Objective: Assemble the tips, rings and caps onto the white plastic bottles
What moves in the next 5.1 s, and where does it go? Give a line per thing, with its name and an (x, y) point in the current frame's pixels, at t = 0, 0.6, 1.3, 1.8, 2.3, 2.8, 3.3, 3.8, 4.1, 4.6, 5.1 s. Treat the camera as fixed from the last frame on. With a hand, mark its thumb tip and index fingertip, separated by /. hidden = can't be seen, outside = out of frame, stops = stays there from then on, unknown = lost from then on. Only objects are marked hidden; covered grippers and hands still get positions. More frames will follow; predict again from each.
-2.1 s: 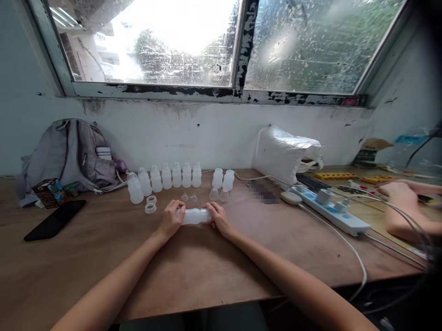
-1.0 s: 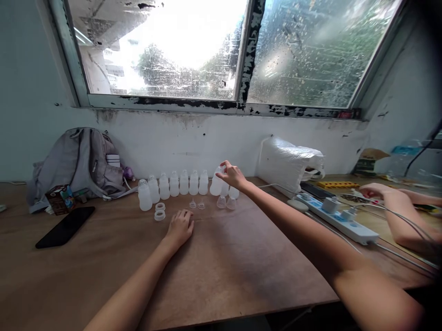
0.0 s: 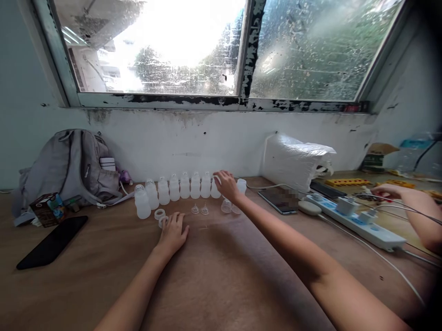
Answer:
white plastic screw ring: (163, 222) (192, 221) (190, 225) (194, 224) (197, 230) (200, 228) (198, 223) stops
clear silicone bottle tip: (204, 211) (206, 212) (200, 218) (195, 223) stops
left hand: (188, 226)/(187, 216) (194, 228)/(192, 217) (188, 229)/(192, 219) (194, 230)/(196, 218) (198, 233)/(201, 223) (197, 233)/(205, 223) (196, 227)/(202, 218) (194, 228)/(195, 226) (194, 229)/(195, 228) (190, 230)/(192, 229) (197, 231)/(199, 220)
right hand: (215, 179)/(213, 177) (210, 216)/(204, 211) (197, 237)/(188, 226) (197, 225)/(197, 217) (199, 228)/(204, 232) (200, 225)/(201, 231) (202, 220)/(201, 218) (204, 224)/(197, 218) (204, 225)/(197, 223) (223, 207)/(217, 202) (231, 190)/(230, 183)

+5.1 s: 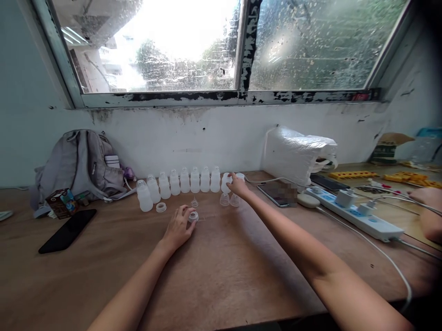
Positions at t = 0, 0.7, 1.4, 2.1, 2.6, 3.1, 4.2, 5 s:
white plastic baby bottle: (226, 183) (217, 212) (208, 211) (212, 215) (208, 215) (211, 217) (206, 218) (184, 204)
white plastic screw ring: (193, 217) (193, 213) (190, 207) (194, 210) (191, 211) (193, 211) (193, 209) (197, 205)
clear silicone bottle tip: (194, 214) hidden hidden hidden hidden hidden hidden (202, 205)
left hand: (194, 222)/(196, 212) (192, 214)/(193, 212) (187, 207)/(184, 204) (191, 210)/(193, 204) (186, 208)/(185, 203) (190, 211)/(186, 199) (191, 209)/(194, 210) (192, 213)/(191, 210)
right hand: (228, 184)/(228, 177) (215, 206)/(216, 197) (214, 222)/(216, 204) (219, 206)/(217, 223) (217, 214)/(214, 209) (219, 208)/(216, 220) (213, 216)/(208, 221) (216, 214)/(217, 210)

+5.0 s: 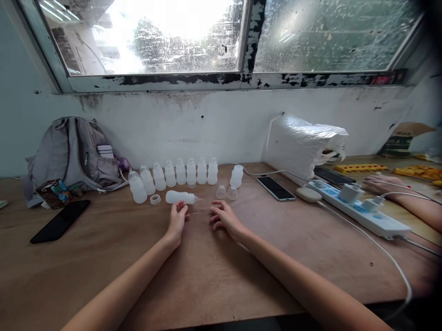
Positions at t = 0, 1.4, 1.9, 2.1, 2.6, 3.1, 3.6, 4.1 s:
white plastic baby bottle: (177, 198) (211, 228) (199, 209) (196, 210) (191, 203) (194, 209) (194, 214) (202, 230)
white plastic screw ring: (191, 199) hidden (200, 197) (196, 195) (202, 196) (207, 202) (209, 206) (216, 216)
clear silicone bottle tip: (197, 199) hidden (201, 191) (197, 188) (207, 193) (213, 201) (215, 206) hidden
clear plastic dome cap: (221, 192) (221, 192) (221, 193) (221, 194) (216, 189) (215, 201) (217, 206) (224, 219)
left hand: (185, 206)/(184, 203) (223, 229)/(219, 225) (206, 220)/(194, 202) (204, 215)/(193, 203) (195, 211)/(194, 197) (196, 214)/(199, 201) (197, 216)/(197, 203) (194, 215)/(202, 212)
right hand: (210, 208)/(211, 204) (211, 210)/(212, 212) (225, 200)/(224, 185) (223, 200)/(221, 189) (219, 190)/(220, 185) (213, 199)/(209, 197) (214, 205)/(210, 201) (224, 217)/(217, 210)

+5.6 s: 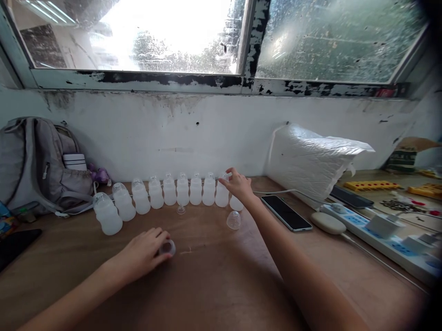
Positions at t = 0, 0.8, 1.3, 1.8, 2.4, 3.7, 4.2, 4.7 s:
white plastic screw ring: (168, 247) (179, 253) (178, 250) (176, 247) (179, 246) (186, 253) (189, 248) (190, 247)
clear silicone bottle tip: (182, 211) (182, 211) (180, 223) (181, 231) (181, 244) (186, 248) (189, 250) (190, 250)
left hand: (169, 250)/(170, 242) (182, 262)/(184, 246) (181, 258)/(184, 245) (175, 257)/(179, 236) (180, 255)/(185, 239) (180, 242)/(187, 244) (179, 258)/(189, 239) (176, 261)/(190, 240)
right hand: (220, 179)/(226, 174) (180, 218)/(179, 204) (184, 229)/(178, 224) (194, 256)/(181, 260) (201, 241)/(190, 248) (191, 251)/(193, 252) (192, 246)/(198, 251) (194, 245)/(196, 252)

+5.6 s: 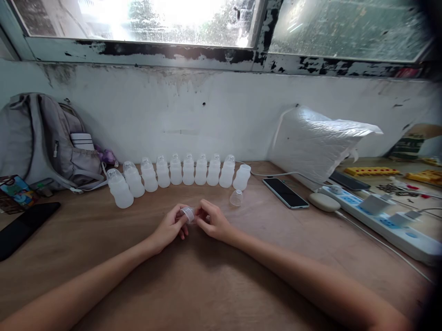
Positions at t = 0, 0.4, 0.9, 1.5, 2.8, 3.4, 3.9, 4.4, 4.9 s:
white plastic baby bottle: (242, 177) (242, 177) (242, 177) (242, 178) (206, 209) (205, 207) (206, 207) (206, 213) (209, 209)
white plastic screw ring: (187, 214) (191, 211) (186, 213) (194, 216) (182, 205) stops
clear silicone bottle tip: (192, 216) (196, 211) (193, 207) (193, 212) hidden hidden hidden hidden hidden
left hand: (190, 214)/(191, 211) (194, 212)/(196, 208) (197, 212)/(191, 206) (197, 215)/(195, 207) (179, 202)/(181, 207) (180, 204)/(182, 202) (180, 204)/(182, 203) (181, 205)/(182, 204) (183, 207)/(184, 203)
right hand: (198, 218)/(198, 218) (203, 213)/(200, 211) (214, 203)/(208, 199) (241, 186)/(250, 178) (219, 215)/(216, 197) (214, 215)/(216, 194) (215, 216)/(216, 195) (221, 213)/(216, 217) (232, 195)/(233, 228)

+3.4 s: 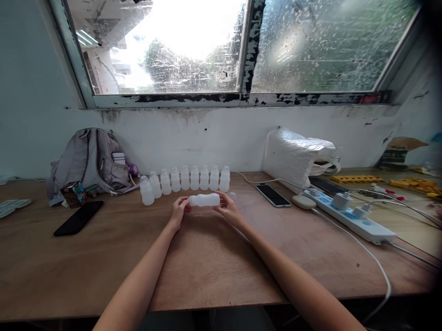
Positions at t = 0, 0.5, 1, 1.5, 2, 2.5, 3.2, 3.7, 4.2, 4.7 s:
left hand: (189, 199)/(190, 198) (190, 199)/(191, 199) (190, 199)/(191, 200) (192, 200)/(192, 199) (191, 198)/(191, 202) (193, 200)/(193, 205) (193, 199)/(192, 205) (194, 201)/(194, 206) (195, 201)/(195, 202) (200, 204)/(199, 205)
right hand: (213, 206)/(214, 193) (213, 206)/(214, 193) (216, 202)/(214, 208) (224, 191)/(226, 214) (224, 194)/(220, 194) (221, 195)/(219, 202) (219, 199)/(217, 198) (219, 197)/(217, 204) (217, 201)/(215, 203) (216, 201)/(214, 201)

